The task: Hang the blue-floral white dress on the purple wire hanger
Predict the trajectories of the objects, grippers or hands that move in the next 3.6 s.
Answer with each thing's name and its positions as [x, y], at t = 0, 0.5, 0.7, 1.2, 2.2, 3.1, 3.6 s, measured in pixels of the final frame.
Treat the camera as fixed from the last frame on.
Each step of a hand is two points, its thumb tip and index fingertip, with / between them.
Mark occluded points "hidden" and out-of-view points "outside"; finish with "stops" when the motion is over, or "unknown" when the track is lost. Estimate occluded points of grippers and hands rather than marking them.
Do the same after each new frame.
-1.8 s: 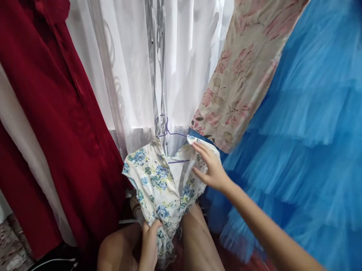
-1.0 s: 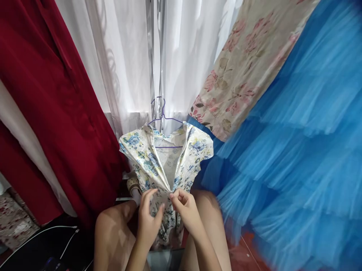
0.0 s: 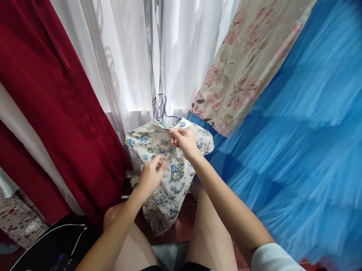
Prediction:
blue-floral white dress: [169, 172] [171, 159] [168, 155] [185, 164] [172, 192] [161, 157] [164, 161]
left hand: [165, 163]/[167, 159] [139, 118]/[142, 120] [121, 133]/[124, 134] [158, 153]/[159, 155] [149, 188]/[147, 187] [126, 131]/[130, 130] [132, 132]/[136, 134]
right hand: [168, 128]/[169, 135] [172, 146]/[174, 150] [177, 156]/[180, 160] [191, 180]/[194, 185] [195, 170]/[193, 168] [182, 140]/[181, 142] [184, 142]/[184, 146]

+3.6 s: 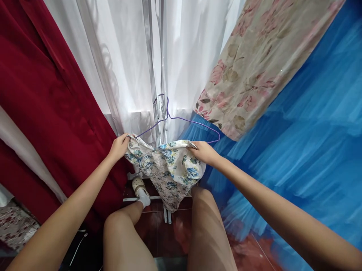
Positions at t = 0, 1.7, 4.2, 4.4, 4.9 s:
blue-floral white dress: [167, 169] [176, 180] [157, 179] [160, 179] [161, 175]
left hand: [132, 137]/[136, 138] [136, 133]/[135, 135] [159, 212]/[153, 203] [170, 214]/[171, 214] [172, 213]/[171, 221]
right hand: [188, 148]/[189, 152] [212, 131]/[197, 136] [169, 211]/[172, 219] [167, 213]/[170, 223] [162, 131]/[163, 139]

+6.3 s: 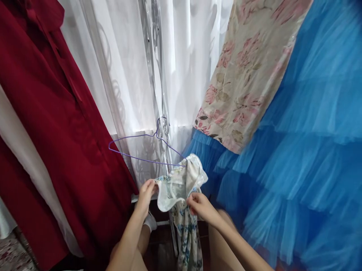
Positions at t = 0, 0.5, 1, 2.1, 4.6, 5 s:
blue-floral white dress: [182, 197] [204, 239] [177, 197] [169, 190] [168, 194] [170, 191]
purple wire hanger: [153, 147] [153, 147] [153, 147] [153, 147] [172, 141] [170, 143]
left hand: [156, 180]/[157, 182] [197, 219]/[201, 212] [150, 188]/[149, 194] [139, 147]/[141, 145] [147, 191]/[144, 187] [154, 218]/[153, 212]
right hand: [185, 200]/[190, 206] [199, 206]/[198, 206] [184, 147]/[183, 147] [203, 150]/[202, 155] [195, 157]/[190, 136] [189, 198]/[190, 182]

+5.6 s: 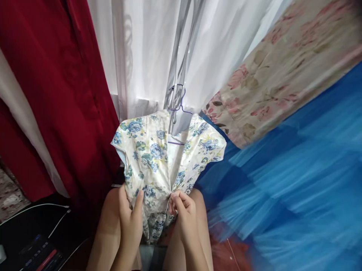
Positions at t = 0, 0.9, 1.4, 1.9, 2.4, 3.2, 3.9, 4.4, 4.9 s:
blue-floral white dress: [163, 169] [173, 168] [172, 167] [170, 158] [176, 156] [174, 146] [193, 172] [187, 204] [165, 178]
left hand: [142, 191]/[131, 180] [168, 200]/[168, 197] [174, 202]/[173, 203] unknown
right hand: [173, 194]/[172, 208] [173, 194]/[173, 209] [178, 189]/[172, 202] [186, 123]/[179, 130] [190, 131]/[181, 138] [185, 156]/[187, 166] [198, 188]/[198, 191] [196, 190]/[190, 189] [199, 154]/[198, 150]

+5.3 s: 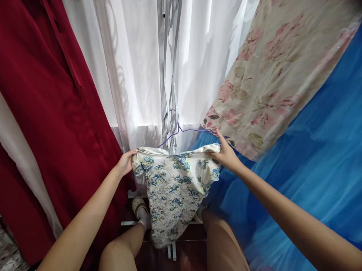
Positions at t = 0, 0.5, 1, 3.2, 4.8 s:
blue-floral white dress: [173, 188] [185, 186] [178, 202] [166, 209] [165, 196]
purple wire hanger: [181, 135] [182, 138] [172, 145] stops
right hand: [207, 152]/[215, 132] [219, 146]/[214, 152] [217, 159]/[213, 156] [189, 258]/[190, 264] [183, 226]/[186, 228]

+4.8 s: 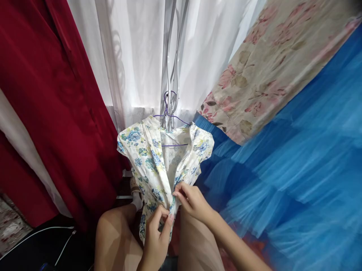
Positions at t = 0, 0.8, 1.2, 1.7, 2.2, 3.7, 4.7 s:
blue-floral white dress: [161, 169] [165, 164] [166, 163] [172, 162] [169, 156] [204, 192] [175, 178]
left hand: [172, 216]/[171, 225] [173, 217]/[172, 225] [171, 215]/[173, 219] [174, 126]/[174, 131] [130, 115]/[133, 117] [164, 179]/[162, 193] [154, 172]/[151, 177]
right hand: [177, 191]/[179, 193] [175, 121]/[176, 123] [176, 131]/[178, 133] [175, 132]/[176, 134] [173, 159]/[172, 160] [217, 128]/[220, 126] [188, 131]/[187, 133]

